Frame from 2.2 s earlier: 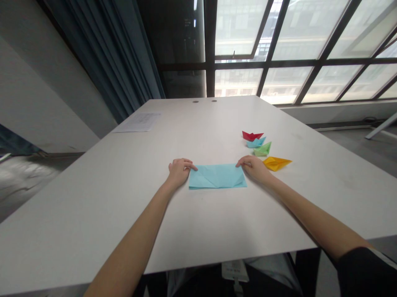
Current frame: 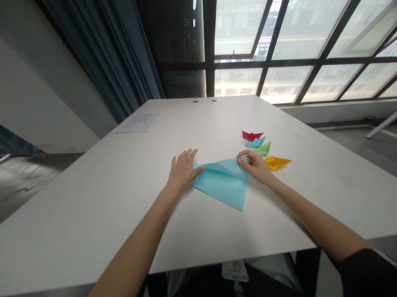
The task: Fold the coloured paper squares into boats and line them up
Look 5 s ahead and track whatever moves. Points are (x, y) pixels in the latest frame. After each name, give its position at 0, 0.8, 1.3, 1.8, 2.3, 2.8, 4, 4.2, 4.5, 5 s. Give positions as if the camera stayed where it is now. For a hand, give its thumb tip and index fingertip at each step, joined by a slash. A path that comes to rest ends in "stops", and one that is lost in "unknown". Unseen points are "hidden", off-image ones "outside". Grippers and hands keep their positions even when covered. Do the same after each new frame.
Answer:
light blue paper square: (223, 179) (220, 179) (216, 174) (215, 173) (215, 173) (218, 182) (218, 183) (219, 182) (219, 181) (219, 179)
left hand: (204, 166)/(197, 150) (210, 190)/(209, 171) (196, 167)/(188, 163) (194, 166)/(194, 160) (195, 164)/(194, 163) (188, 171)/(196, 171) (211, 186)/(202, 167) (211, 197)/(204, 166) (208, 205)/(207, 170) (209, 192)/(207, 172)
right hand: (238, 160)/(237, 158) (231, 176)/(226, 172) (235, 167)/(236, 157) (235, 170)/(237, 159) (238, 167)/(236, 154) (244, 168)/(234, 171) (232, 190)/(227, 167) (238, 199)/(228, 166) (237, 189)/(229, 176) (236, 188)/(230, 179)

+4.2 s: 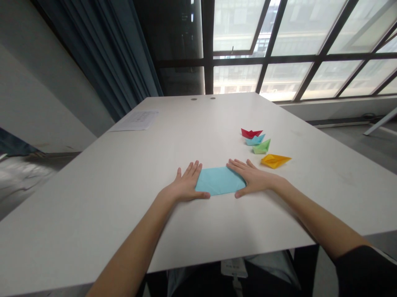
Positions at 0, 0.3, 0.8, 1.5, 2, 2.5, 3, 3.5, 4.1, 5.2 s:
light blue paper square: (218, 181) (217, 179) (217, 177) (216, 170) (214, 174) (214, 171) (214, 180) stops
left hand: (209, 196)/(202, 164) (206, 203)/(205, 168) (207, 191)/(206, 171) (195, 167)/(191, 160) (195, 175)/(189, 163) (185, 171)/(187, 164) (177, 169)/(185, 169) (213, 178)/(213, 167) (211, 189)/(194, 164) unknown
right hand: (236, 197)/(227, 164) (235, 188)/(228, 174) (234, 187)/(229, 177) (241, 153)/(239, 158) (237, 171)/(236, 156) (239, 167)/(240, 168) (247, 165)/(238, 167) (225, 177)/(219, 168) (225, 190)/(222, 166) (232, 192)/(222, 177)

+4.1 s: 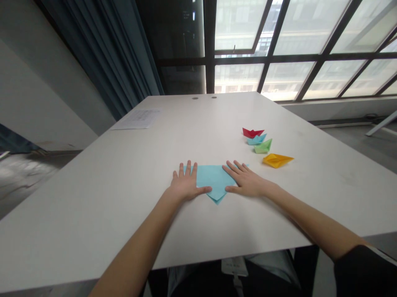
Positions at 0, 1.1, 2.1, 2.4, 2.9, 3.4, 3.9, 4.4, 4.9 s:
light blue paper square: (215, 179) (215, 180) (222, 169) (221, 169) (217, 176) (216, 176) (218, 176) (218, 173) (216, 171)
right hand: (226, 190)/(224, 166) (233, 191)/(224, 176) (242, 156)/(244, 145) (240, 161)/(237, 152) (237, 168)/(234, 165) (237, 169)/(235, 154) (238, 164)/(234, 158) (239, 161)/(236, 157) (242, 162)/(240, 161)

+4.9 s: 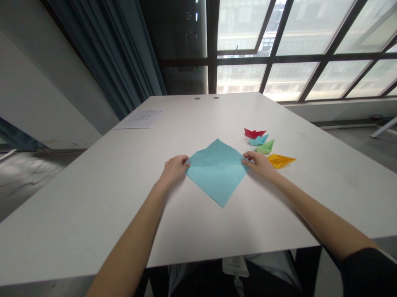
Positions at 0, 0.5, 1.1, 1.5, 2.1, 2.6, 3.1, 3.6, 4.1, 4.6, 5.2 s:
light blue paper square: (218, 170) (218, 179) (220, 179) (219, 179) (218, 179) (223, 165) (217, 159) (218, 164) (219, 170) (222, 167) (221, 173)
left hand: (188, 164)/(190, 164) (183, 167)/(189, 169) (216, 178)/(216, 165) (214, 183)/(206, 163) (207, 182)/(199, 162) (187, 149)/(191, 154) (202, 154)/(185, 139) (202, 155)/(203, 152) (209, 164)/(208, 155) (210, 164)/(208, 156) (216, 165)/(213, 154)
right hand: (244, 161)/(242, 160) (248, 164)/(241, 165) (228, 179)/(222, 166) (231, 184)/(226, 165) (234, 179)/(230, 177) (248, 149)/(246, 152) (242, 154)/(245, 143) (237, 162)/(234, 153) (236, 162)/(233, 154) (237, 160)/(235, 153) (234, 162)/(230, 154)

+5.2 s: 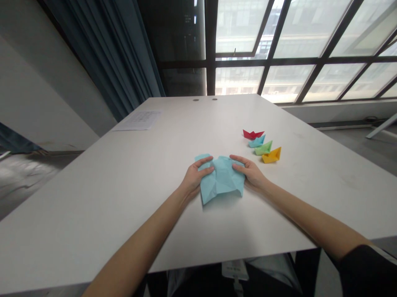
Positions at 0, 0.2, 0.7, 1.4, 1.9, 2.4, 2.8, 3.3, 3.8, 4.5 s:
light blue paper square: (221, 177) (221, 175) (222, 179) (225, 165) (220, 166) (218, 172) (219, 171) (221, 170) (213, 154) (225, 165)
left hand: (216, 168)/(212, 157) (214, 166)/(210, 158) (207, 173)/(208, 161) (185, 150)/(196, 145) (204, 162)/(203, 158) (207, 163)/(204, 159) (211, 163)/(209, 161) (209, 163)/(210, 163) (197, 156)/(194, 157) (220, 173)/(217, 166)
right hand: (233, 165)/(229, 157) (233, 165)/(230, 157) (252, 147)/(240, 147) (243, 156)/(240, 152) (239, 161)/(236, 156) (236, 163)/(234, 159) (232, 165)/(232, 162) (237, 161)/(237, 160) (243, 154)/(242, 150) (233, 165)/(230, 152)

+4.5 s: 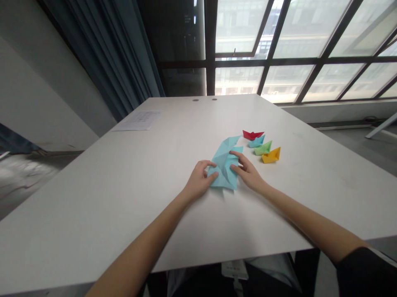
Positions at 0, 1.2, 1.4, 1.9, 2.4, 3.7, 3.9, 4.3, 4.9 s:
light blue paper square: (225, 166) (219, 162) (219, 160) (218, 167) (217, 170) (231, 205) (231, 205) (230, 170) (221, 168)
left hand: (219, 174)/(216, 167) (196, 159)/(189, 151) (196, 159)/(189, 150) (206, 166)/(204, 159) (208, 164)/(206, 156) (212, 182)/(216, 173) (213, 184)/(217, 175) (182, 149)/(193, 142) (206, 165)/(204, 158)
right hand: (232, 166)/(229, 153) (241, 160)/(236, 155) (241, 159)/(235, 155) (238, 162)/(235, 155) (237, 162)/(235, 158) (239, 164)/(228, 160) (238, 171)/(229, 167) (243, 155)/(240, 150) (239, 160)/(236, 156)

